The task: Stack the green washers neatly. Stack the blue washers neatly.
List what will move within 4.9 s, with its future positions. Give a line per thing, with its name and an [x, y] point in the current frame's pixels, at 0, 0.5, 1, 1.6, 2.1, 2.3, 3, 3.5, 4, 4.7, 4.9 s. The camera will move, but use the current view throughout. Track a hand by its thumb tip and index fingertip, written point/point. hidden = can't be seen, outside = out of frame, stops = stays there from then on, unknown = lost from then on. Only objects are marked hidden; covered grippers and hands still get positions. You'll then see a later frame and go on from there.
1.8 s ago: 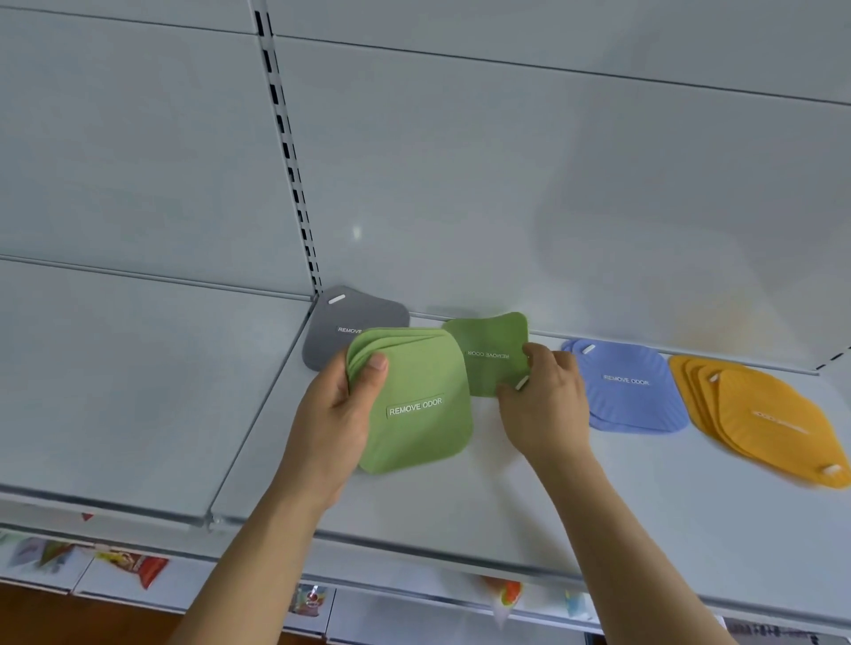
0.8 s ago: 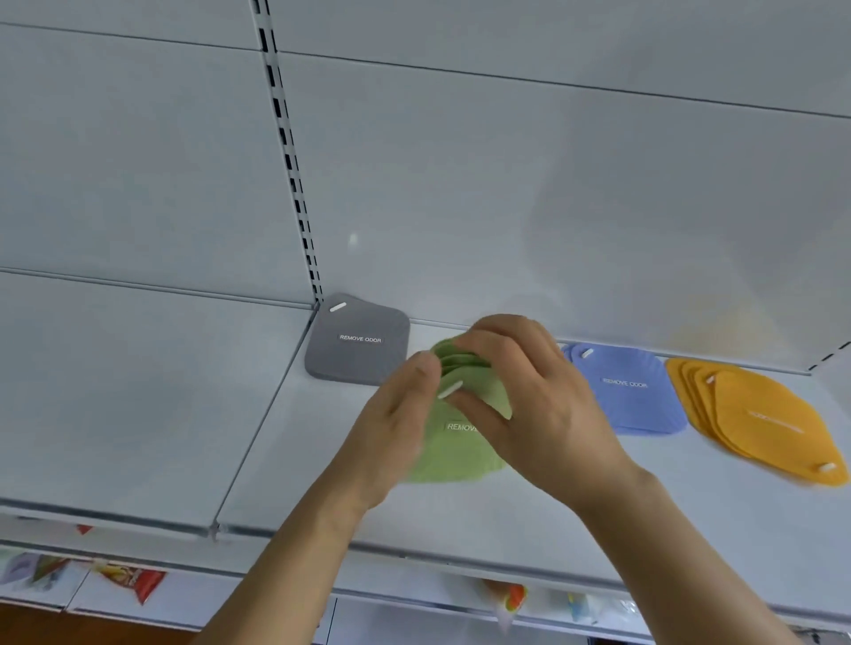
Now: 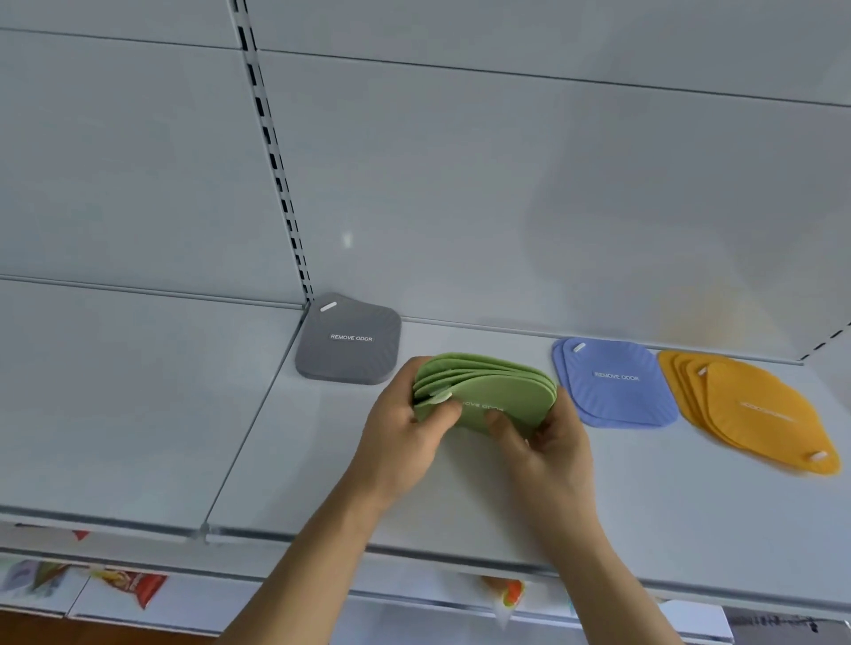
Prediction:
stack of green washers: [484, 382] [482, 372] [482, 363] [485, 363] [471, 344] [466, 354] stops
green square washer: [484, 403] [482, 397] [481, 380] [483, 379] [471, 343] [466, 353] stops
left hand: [454, 405]/[458, 376] [442, 401]/[449, 381] [445, 384]/[452, 373] [440, 388]/[449, 376] [432, 340]/[414, 320] [430, 358]/[417, 331] [427, 358]/[424, 344] [461, 392]/[439, 363] [458, 395]/[440, 370] [579, 412]/[558, 416] [590, 409]/[568, 408]
right hand: [495, 420]/[505, 392] [507, 416]/[511, 385] [515, 394]/[512, 377] [513, 405]/[513, 380] [509, 361]/[504, 333] [504, 365]/[503, 342] [505, 365]/[513, 336] [481, 393]/[500, 372] [481, 395]/[501, 372] [636, 415]/[654, 410] [628, 408]/[649, 395]

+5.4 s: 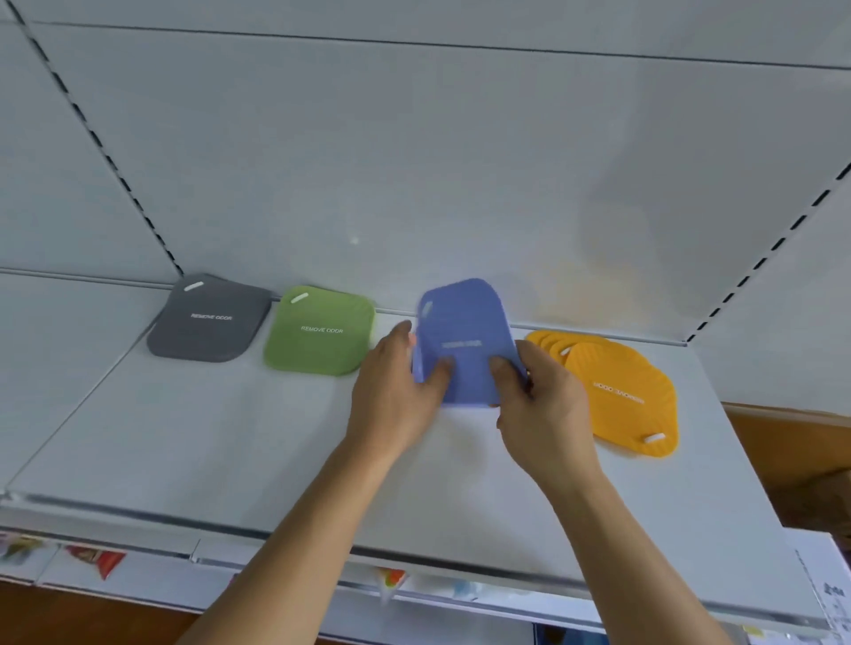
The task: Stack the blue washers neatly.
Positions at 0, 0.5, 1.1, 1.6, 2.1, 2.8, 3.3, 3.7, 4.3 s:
blue square washer: [463, 343] [390, 391] [382, 381] [378, 379] [382, 369] hidden hidden hidden hidden
blue square washer: hidden [467, 361] [468, 359] [466, 351] [433, 382] [375, 384] [369, 380] [367, 360] [405, 374]
blue square washer: hidden hidden hidden hidden hidden [466, 358] [462, 357] [493, 309] [434, 396]
left hand: [446, 361]/[423, 341] [362, 375]/[374, 348] [355, 349]/[349, 371] [351, 347]/[360, 351] [388, 345]/[422, 340] [342, 331]/[360, 347] [341, 333]/[359, 338] [331, 312]/[354, 316] [397, 331]/[440, 335]
right hand: [503, 368]/[502, 390] [481, 370]/[502, 346] [474, 367]/[517, 368] [484, 361]/[495, 363] [463, 359]/[450, 351] [500, 350]/[518, 340] [480, 378]/[515, 380] [535, 312]/[525, 302] [430, 358]/[429, 338]

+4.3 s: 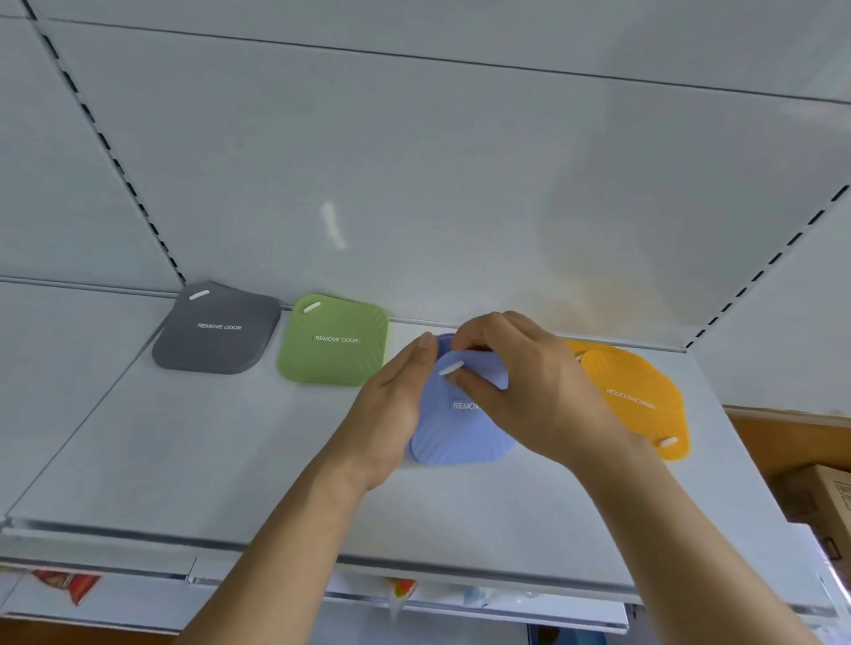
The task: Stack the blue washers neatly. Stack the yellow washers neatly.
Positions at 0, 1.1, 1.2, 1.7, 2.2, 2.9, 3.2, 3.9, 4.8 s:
blue square washer: [467, 407] [481, 389] [483, 389] [483, 385] [455, 351] stops
left hand: [427, 342]/[467, 345] [445, 391]/[441, 365] [444, 394]/[447, 367] [441, 389]/[444, 386] [412, 347]/[409, 316] [409, 357]/[409, 349] [406, 360]/[407, 355] [448, 400]/[436, 376] [568, 431]/[560, 406]
right hand: [461, 370]/[461, 349] [502, 409]/[511, 379] [504, 411]/[512, 380] [516, 408]/[516, 391] [496, 376]/[499, 343] [502, 374]/[503, 354] [506, 374]/[505, 355] [480, 402]/[489, 374] [649, 438]/[675, 450]

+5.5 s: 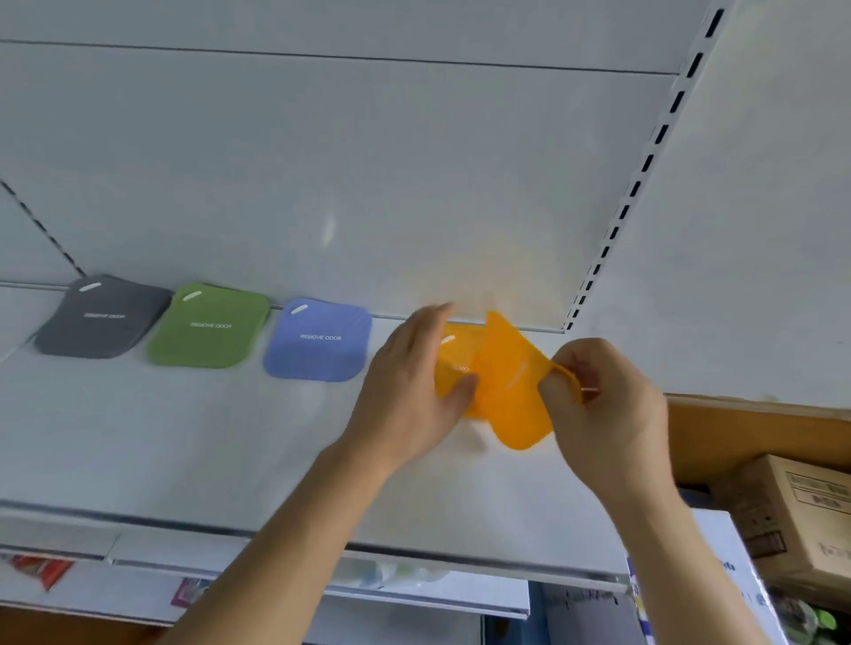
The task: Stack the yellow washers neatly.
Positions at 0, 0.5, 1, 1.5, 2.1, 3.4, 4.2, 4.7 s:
yellow square washer: [520, 379] [455, 412] [401, 415] [394, 383] hidden hidden hidden hidden
yellow square washer: [459, 356] [459, 356] [467, 368] [492, 345] [417, 389] [386, 357] hidden hidden
yellow square washer: hidden hidden hidden hidden [496, 360] [449, 393] [408, 391] [390, 381]
left hand: [471, 380]/[455, 318] [440, 401]/[456, 392] [386, 406]/[394, 388] [367, 354]/[383, 340] [388, 344]/[406, 345] [365, 333]/[392, 329] [383, 357]/[392, 343] [363, 350]/[374, 337]
right hand: [554, 384]/[553, 376] [506, 347]/[504, 338] [488, 384]/[519, 376] [566, 346]/[543, 324] [472, 397]/[474, 379] [485, 343]/[463, 337] [505, 350]/[522, 354] [501, 384]/[519, 373]

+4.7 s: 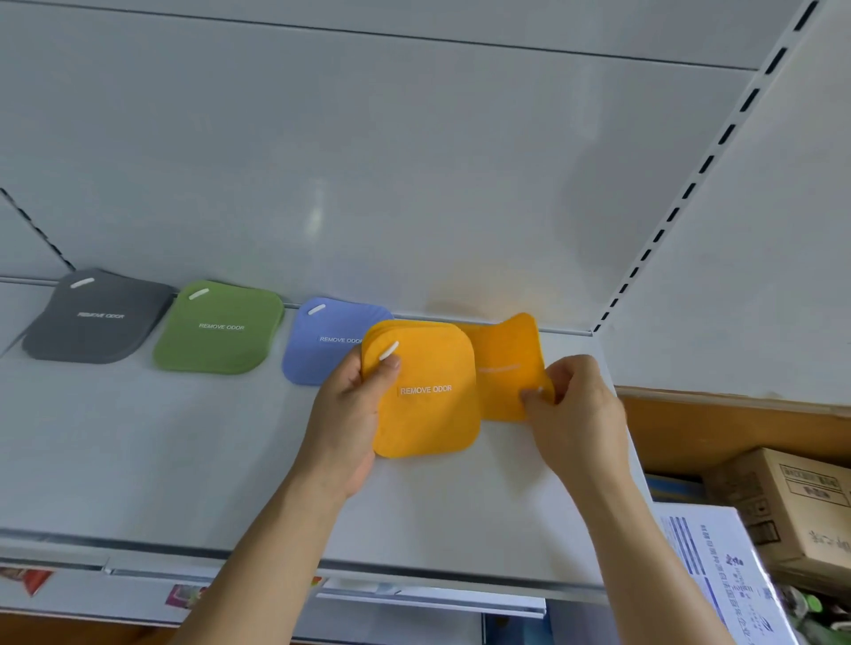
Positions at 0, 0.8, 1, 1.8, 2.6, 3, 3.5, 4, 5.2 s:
yellow square washer: [424, 390] [446, 353] [437, 355] hidden hidden hidden hidden hidden hidden
yellow square washer: [504, 368] [465, 426] [465, 422] [425, 394] [416, 383] [419, 379] [419, 355] hidden hidden
yellow square washer: hidden hidden hidden [498, 366] [490, 363] [550, 332] [458, 404] [456, 401] [493, 384]
left hand: [395, 357]/[404, 342] [423, 366]/[444, 360] [417, 370]/[440, 360] [394, 350]/[404, 345] [380, 348]/[394, 337] [385, 341]/[398, 333] [421, 345]/[442, 339] [438, 346]/[458, 343] [466, 380]/[462, 362]
right hand: [535, 391]/[554, 380] [458, 374]/[488, 342] [487, 375]/[486, 372] [526, 362]/[551, 351] [507, 402]/[520, 403] [578, 338]/[580, 324] [453, 361]/[447, 343] [449, 355]/[447, 320] [515, 397]/[527, 375]

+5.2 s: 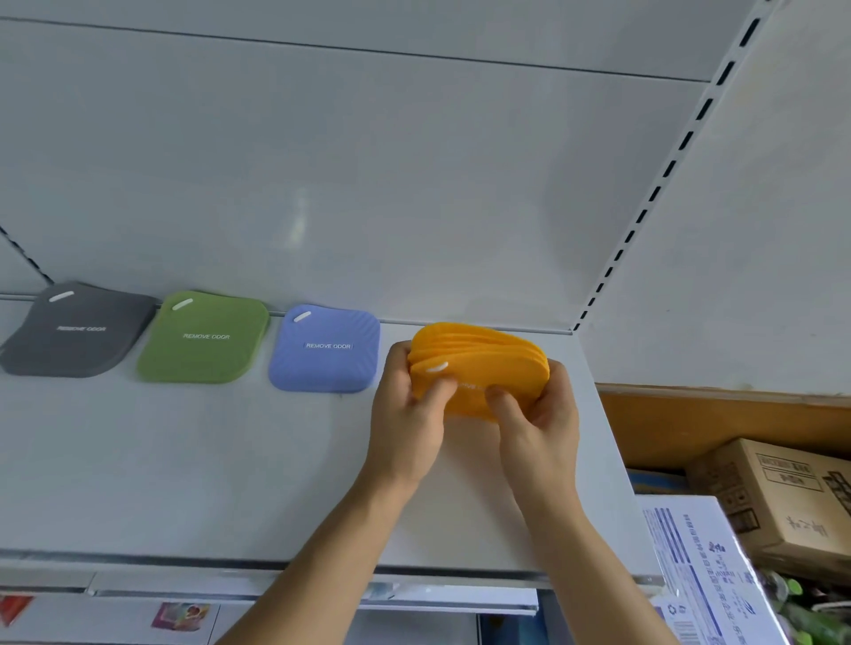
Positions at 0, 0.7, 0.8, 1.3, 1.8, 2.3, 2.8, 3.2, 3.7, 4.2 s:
yellow square washer: [477, 383] [477, 379] [479, 374] [477, 373] [476, 365] [449, 351] [443, 353] stops
left hand: [451, 380]/[446, 362] [437, 381]/[438, 367] [436, 377]/[439, 364] [434, 386]/[441, 354] [428, 371]/[420, 361] [411, 355]/[399, 319] [405, 360]/[398, 347] [420, 364]/[396, 361] [428, 395]/[400, 371] [420, 396]/[396, 378]
right hand: [499, 395]/[509, 373] [502, 394]/[512, 378] [506, 390]/[514, 373] [504, 400]/[512, 389] [502, 394]/[515, 385] [485, 372]/[491, 332] [485, 375]/[488, 341] [466, 378]/[480, 362] [460, 396]/[476, 364] [467, 401]/[486, 369]

